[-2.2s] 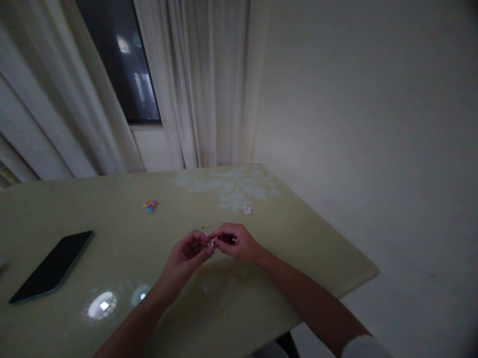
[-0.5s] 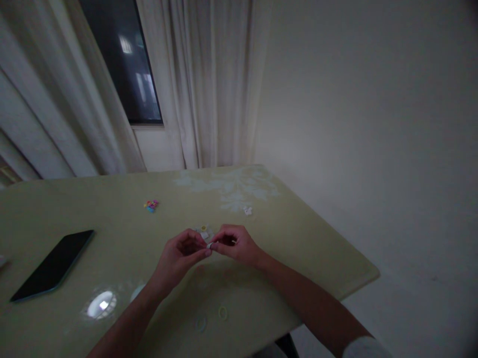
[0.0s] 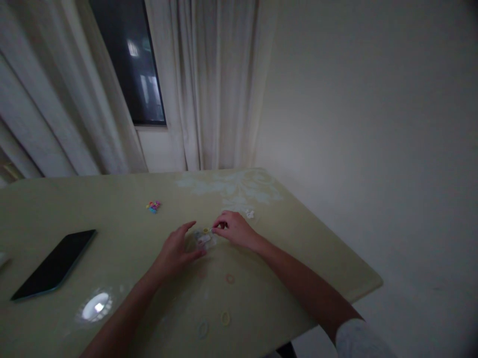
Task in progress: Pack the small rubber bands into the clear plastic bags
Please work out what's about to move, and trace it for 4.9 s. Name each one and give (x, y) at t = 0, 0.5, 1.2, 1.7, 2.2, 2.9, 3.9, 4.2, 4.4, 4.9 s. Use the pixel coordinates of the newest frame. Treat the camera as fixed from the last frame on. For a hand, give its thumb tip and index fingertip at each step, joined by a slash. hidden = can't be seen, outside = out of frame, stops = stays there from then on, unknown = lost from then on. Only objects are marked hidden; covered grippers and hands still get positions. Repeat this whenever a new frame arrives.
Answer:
pink rubber band: (203, 273) (203, 273) (204, 272) (201, 260) (216, 251) (211, 248) hidden hidden hidden hidden
orange rubber band: (230, 278) (230, 278) (230, 278) (229, 281) (219, 247) (214, 247) hidden hidden hidden hidden
left hand: (201, 247)/(196, 224) (203, 251)/(202, 227) (197, 270)/(200, 275) (200, 273)/(200, 279) (217, 252)/(216, 252) (214, 250)/(211, 247) (197, 318)/(204, 318) (197, 316)/(203, 312) (199, 309)/(204, 308) (196, 296)/(206, 295)
right hand: (213, 232)/(213, 230) (201, 233)/(199, 232) (213, 243)/(211, 243) (230, 282)/(230, 278) (216, 253)/(218, 249) (215, 250)/(214, 247) (207, 243)/(207, 246) (205, 245)/(206, 248) (205, 247)/(206, 247) (210, 240)/(207, 241)

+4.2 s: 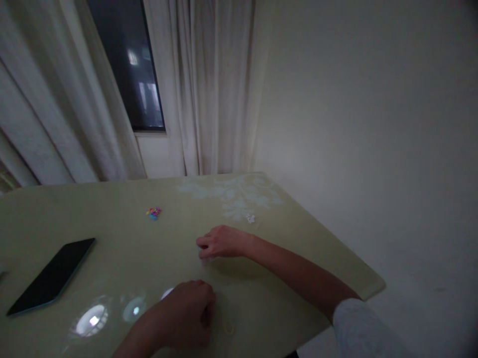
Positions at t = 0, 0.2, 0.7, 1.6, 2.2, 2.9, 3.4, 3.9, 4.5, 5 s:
green rubber band: hidden hidden hidden (206, 252) (219, 254) (200, 242) (200, 240) hidden hidden hidden
yellow rubber band: (229, 328) (229, 328) (229, 328) (225, 281) (223, 254) (221, 244) (219, 243) (210, 241) (210, 240) (207, 243)
left hand: (199, 325)/(205, 321) (201, 318)/(206, 317) (198, 305)/(208, 303) (207, 248)/(202, 252) (217, 255)/(217, 256) (197, 237)/(197, 240) (195, 236)/(196, 239) (205, 255)/(203, 259) (202, 250)/(202, 256) (205, 239)/(203, 246)
right hand: (206, 252)/(207, 254) (206, 253)/(207, 253) (211, 245)/(208, 247) (223, 313)/(224, 306) (222, 256)/(224, 252) (220, 248)/(222, 245) (218, 246)/(219, 243) (212, 238)/(210, 238) (211, 234)/(211, 235) (207, 243)/(207, 243)

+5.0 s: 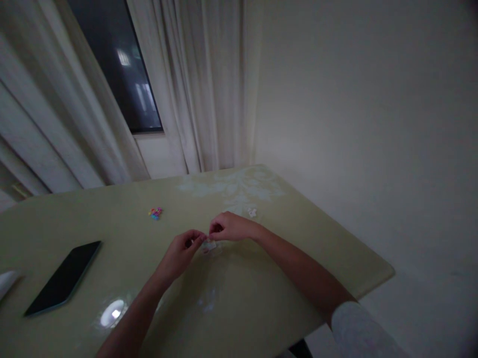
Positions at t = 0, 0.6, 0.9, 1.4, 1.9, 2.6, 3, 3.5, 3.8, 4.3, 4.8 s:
small clear plastic box: (211, 247) (211, 246) (215, 248) (218, 251) (226, 256) (225, 255) (224, 257) (226, 255) (227, 255) (230, 256) (227, 243)
clear lid with white decoration: (252, 213) (252, 213) (251, 212) (226, 224) (229, 248) (233, 247) (230, 244) (230, 245) (228, 250) (230, 253) (227, 240)
left hand: (206, 236)/(206, 243) (210, 255)/(207, 230) (212, 257)/(211, 232) (218, 261)/(212, 230) (223, 265)/(223, 238) (221, 265)/(222, 239) (223, 265)/(219, 236) (227, 261)/(228, 242) (224, 264)/(230, 242) (225, 263)/(233, 254) (218, 253)/(229, 243)
right hand: (210, 239)/(210, 239) (224, 228)/(223, 226) (248, 222)/(248, 205) (225, 241)/(212, 213) (225, 264)/(217, 246) (227, 266)/(220, 241) (218, 256)/(224, 237) (221, 246)/(220, 240) (220, 264)/(215, 235) (224, 267)/(214, 241) (226, 249)/(223, 225)

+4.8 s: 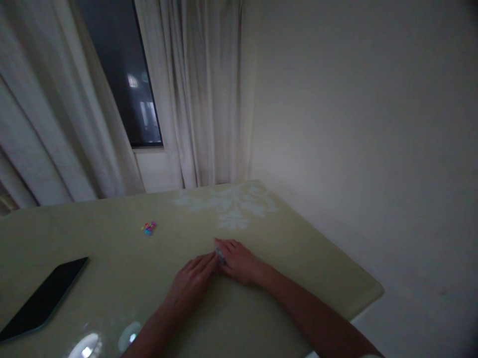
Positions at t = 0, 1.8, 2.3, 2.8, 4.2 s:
small clear plastic box: (220, 260) (258, 224) (258, 224) (258, 224) (224, 253)
clear lid with white decoration: (220, 256) (258, 221) (258, 221) (258, 221) (225, 253)
left hand: (210, 271)/(221, 260) (219, 272)/(215, 269) (222, 279)/(233, 310) (226, 291)/(236, 283) (206, 288)/(209, 277)
right hand: (219, 267)/(216, 240) (204, 281)/(203, 298) unknown

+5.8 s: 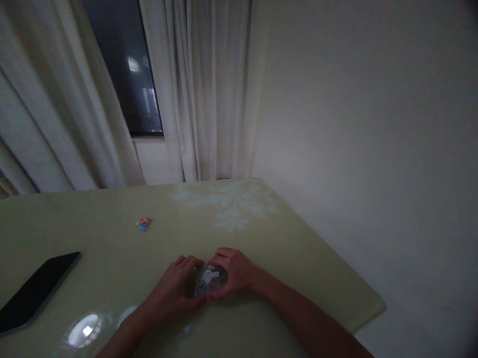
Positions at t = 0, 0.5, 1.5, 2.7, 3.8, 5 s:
small clear plastic box: (209, 281) (204, 282) (201, 247) (178, 256) stops
clear lid with white decoration: (211, 276) (217, 262) (243, 237) stops
pile of pastel rubber bands: hidden hidden hidden (191, 273) (199, 277) (207, 279)
left hand: (203, 293)/(205, 271) (197, 291)/(203, 255) (184, 267)/(203, 249) (186, 277)/(193, 266) (158, 317)/(171, 304) (200, 276)/(198, 283)
right hand: (209, 302)/(207, 268) (213, 282)/(214, 252) unknown

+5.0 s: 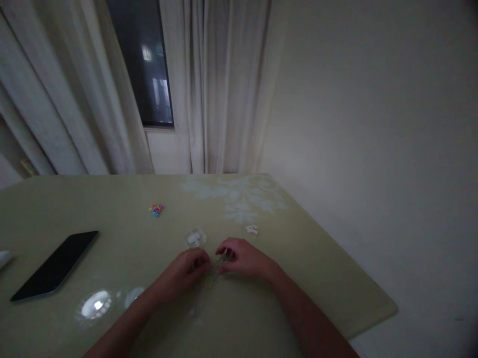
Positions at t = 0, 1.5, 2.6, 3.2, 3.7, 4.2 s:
small clear plastic box: (196, 239) (196, 239) (196, 239) (196, 239) (211, 247) (212, 248)
pile of pastel rubber bands: (216, 266) (220, 282) (213, 285) (212, 282) (206, 285) (212, 285)
left hand: (209, 264)/(207, 270) (211, 268)/(211, 274) (200, 301)/(210, 266) (206, 259)/(209, 265) (200, 253)/(204, 255) (199, 287)/(205, 275)
right hand: (219, 271)/(215, 256) (217, 267)/(212, 265) (228, 295)/(216, 265) (221, 264)/(217, 265) (212, 280)/(208, 281) (218, 265)/(215, 263)

